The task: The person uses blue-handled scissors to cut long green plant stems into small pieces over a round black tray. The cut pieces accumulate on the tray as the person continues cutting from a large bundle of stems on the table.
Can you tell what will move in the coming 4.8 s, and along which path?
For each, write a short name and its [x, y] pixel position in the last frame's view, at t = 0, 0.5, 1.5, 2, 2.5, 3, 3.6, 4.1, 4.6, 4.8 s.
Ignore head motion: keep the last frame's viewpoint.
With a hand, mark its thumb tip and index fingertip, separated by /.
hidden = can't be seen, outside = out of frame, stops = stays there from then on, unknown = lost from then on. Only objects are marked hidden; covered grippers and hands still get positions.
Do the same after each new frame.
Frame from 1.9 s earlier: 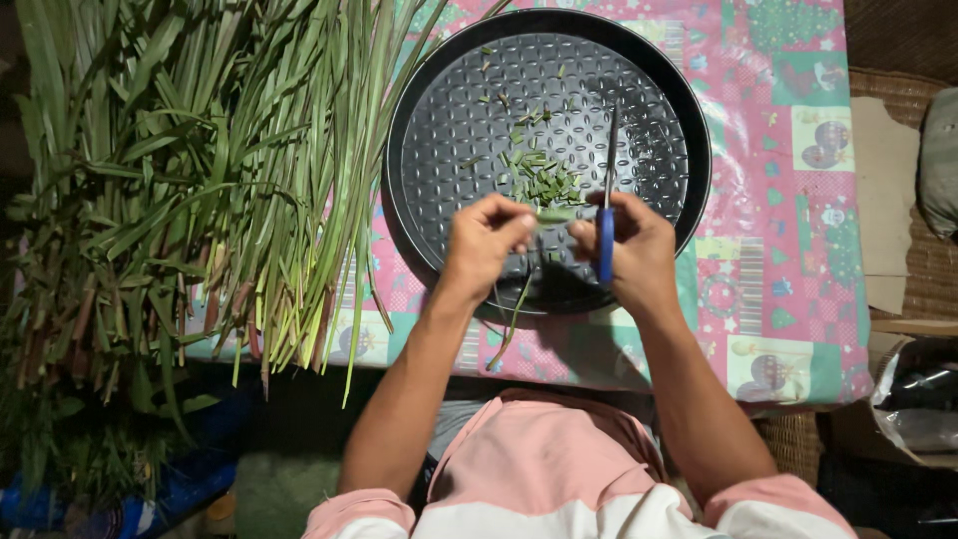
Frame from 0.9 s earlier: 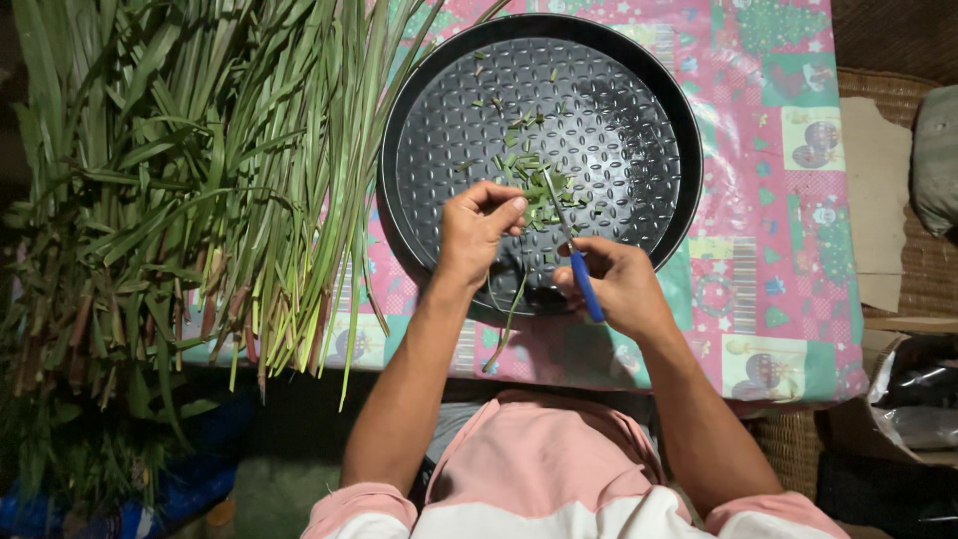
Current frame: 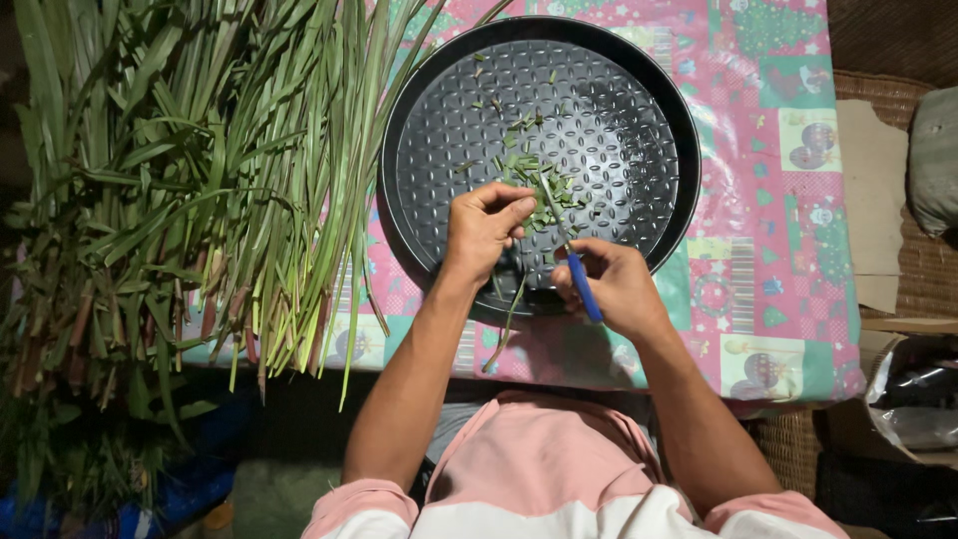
blue-handled scissors: [569, 250] [596, 186] [566, 228] [568, 243] [571, 244] [569, 243] [592, 214] [581, 204] stops
short folded green leaf: [540, 196] [561, 213] [524, 186] [523, 186] [527, 189] [536, 196] [548, 204] [552, 222] [557, 227] [550, 222]
left hand: [532, 204]/[533, 198] [548, 220]/[552, 213] [516, 189]/[517, 195] [519, 187]/[520, 194] [518, 187]/[519, 193] [527, 196]/[529, 200] [538, 202]/[541, 207] [547, 231]/[550, 239] stops
right hand: [554, 273]/[555, 263] [566, 212]/[574, 188] [552, 246]/[555, 238] [557, 263]/[560, 249] [557, 264]/[562, 250] [553, 266]/[557, 253] [564, 242]/[576, 206] [555, 232]/[569, 196] stops

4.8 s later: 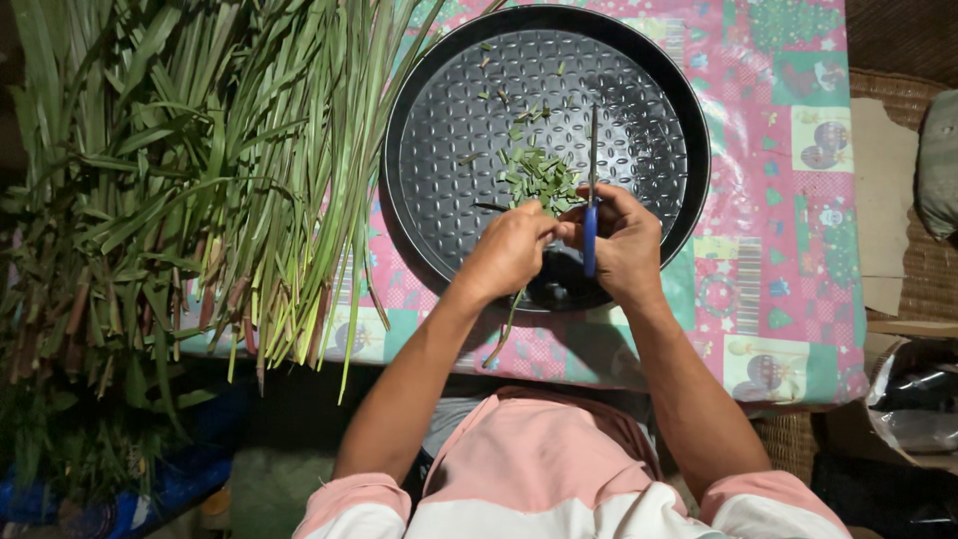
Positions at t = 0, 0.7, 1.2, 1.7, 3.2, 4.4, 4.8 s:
blue-handled scissors: [591, 201] [598, 236] [582, 242] [577, 246] stops
short folded green leaf: [557, 220] [520, 186] [533, 182] [543, 187] [538, 195] stops
left hand: [550, 233]/[555, 233] [511, 186]/[511, 182] [524, 185]/[526, 179] [532, 192]/[536, 187] [531, 193]/[523, 176] [518, 191]/[522, 177] [527, 196]/[522, 178]
right hand: [560, 229]/[577, 191] [582, 252]/[583, 236] [569, 265]/[573, 253] [561, 270]/[567, 257] [559, 271]/[566, 255] [560, 286]/[571, 266] [560, 278]/[570, 253]

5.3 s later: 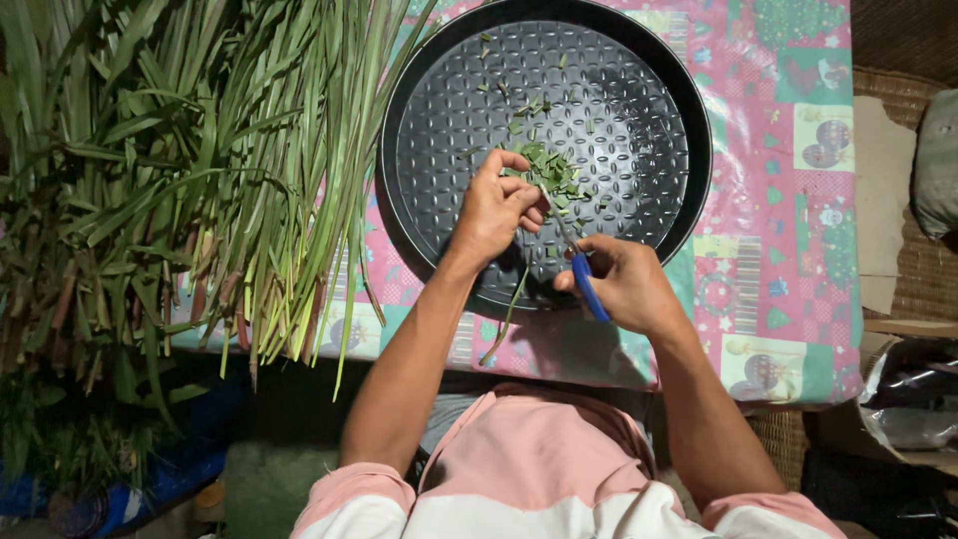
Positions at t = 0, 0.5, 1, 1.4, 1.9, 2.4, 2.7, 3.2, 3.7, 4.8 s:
blue-handled scissors: [573, 250] [577, 246] [578, 251] [581, 255] [586, 259] [596, 235] [584, 250] stops
thin green stem: [516, 289] [516, 289] [508, 305] [496, 310] [506, 207] [516, 191] [525, 186] [532, 180] [539, 184] [527, 175]
left hand: [532, 186]/[526, 167] [504, 194]/[504, 182] [524, 242]/[515, 246] [522, 246]/[508, 249] [502, 209]/[500, 206] [502, 195]/[506, 189] [509, 190]/[509, 185] [511, 186]/[522, 178] [525, 190]/[531, 186] [514, 179]/[521, 168]
right hand: [554, 281]/[568, 263] [562, 272]/[571, 257] [566, 280]/[572, 264] [572, 286]/[575, 268] [578, 287]/[575, 272] [584, 255]/[576, 248] [575, 273]/[564, 265] [574, 265]/[569, 261] [565, 262]/[569, 259] [566, 272]/[566, 265]

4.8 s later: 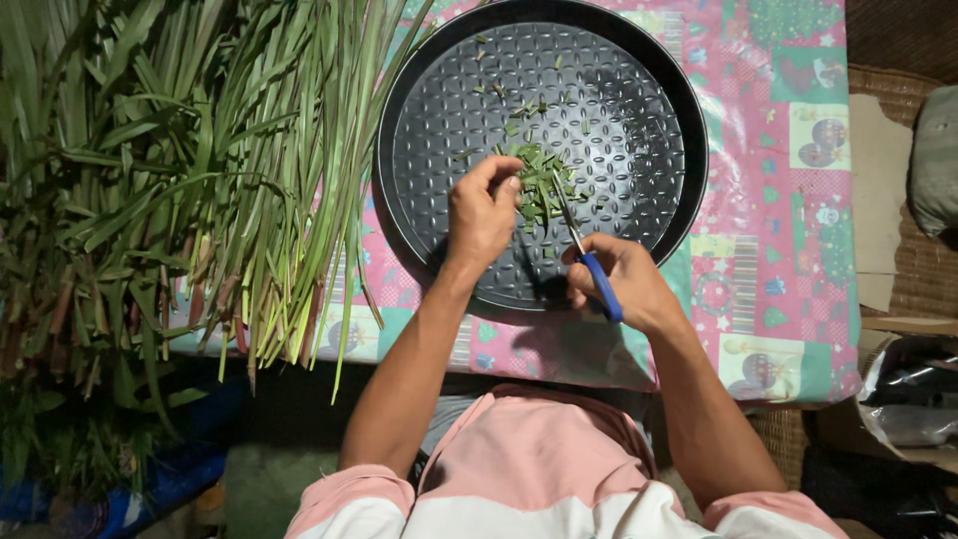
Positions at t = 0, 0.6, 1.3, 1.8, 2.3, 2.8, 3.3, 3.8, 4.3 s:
thin green stem: [527, 175] [537, 184] [545, 184] [529, 179] [544, 186] [535, 183] [542, 184] [524, 175] [539, 184]
left hand: [513, 180]/[520, 169] [526, 184]/[528, 182] [532, 189]/[537, 182] [521, 182]/[526, 169] [532, 190]/[535, 184] [522, 188]/[527, 179] [522, 189]/[531, 180] [520, 179]/[519, 162] [529, 184]/[525, 180]

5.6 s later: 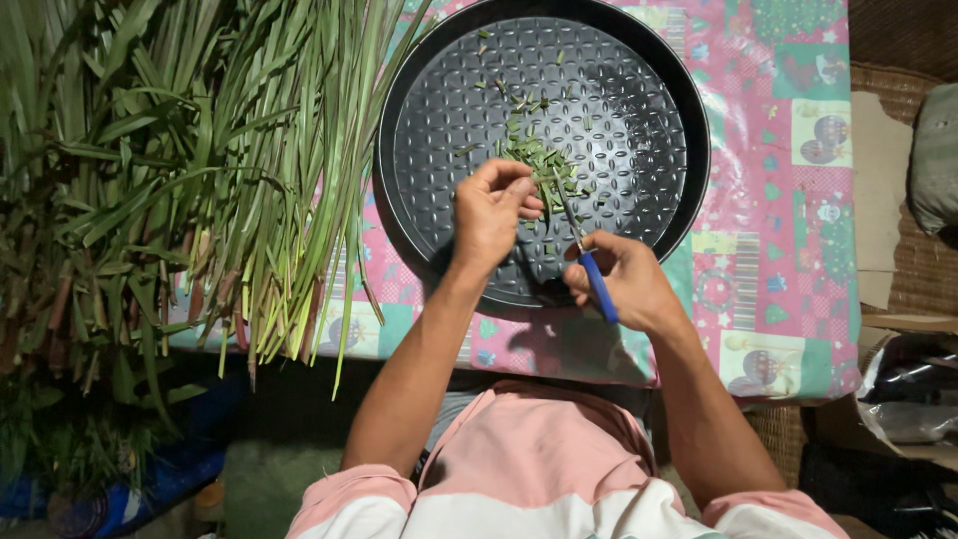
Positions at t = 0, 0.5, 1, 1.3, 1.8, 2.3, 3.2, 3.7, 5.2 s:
left hand: [526, 179]/[529, 171] [523, 176]/[522, 166] [527, 177]/[523, 167] [536, 186]/[529, 174] [540, 212]/[529, 217] [519, 190]/[518, 188] [524, 183]/[523, 182] [518, 178]/[525, 172] [540, 186]/[528, 162]

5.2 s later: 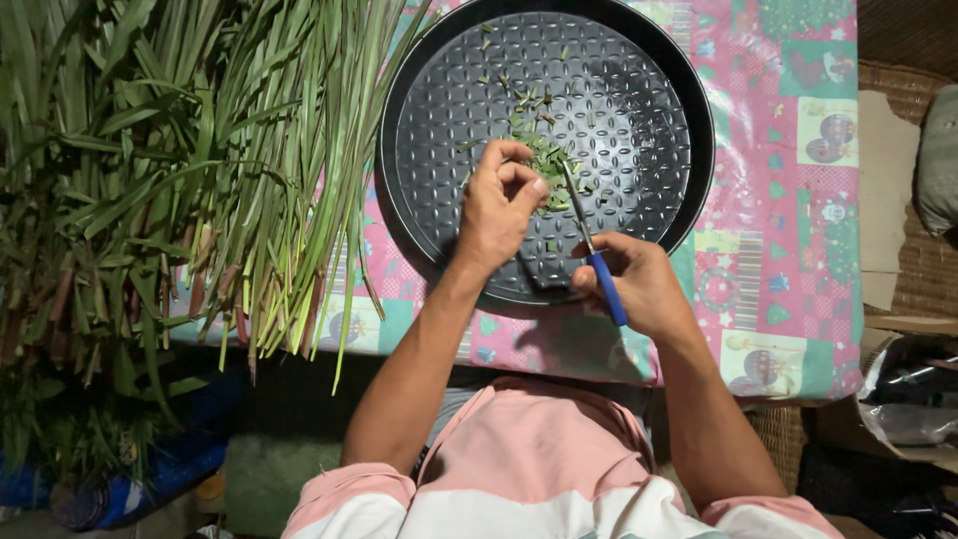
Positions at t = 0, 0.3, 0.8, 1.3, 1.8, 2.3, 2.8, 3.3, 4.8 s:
blue-handled scissors: [591, 249] [589, 257] [584, 257] [579, 248] [578, 228] [540, 226] [528, 236] [573, 225] [654, 209]
bunch of long green stalks: hidden hidden hidden hidden [391, 152] [362, 152] [399, 163] [439, 192] [459, 221]
left hand: [543, 182]/[531, 158] [543, 177]/[527, 156] [551, 185]/[536, 169] [472, 200]/[468, 177] [382, 218]/[375, 209] [368, 194]/[363, 179] [435, 177]/[429, 164] [402, 196]/[417, 177] [543, 217]/[540, 214]
right hand: [573, 272]/[574, 260] [570, 283]/[572, 264] [567, 283]/[569, 268] [565, 269]/[564, 262] [560, 256]/[558, 238] [528, 257]/[525, 237] [508, 277]/[509, 236] [550, 259]/[557, 228] [630, 236]/[630, 212]

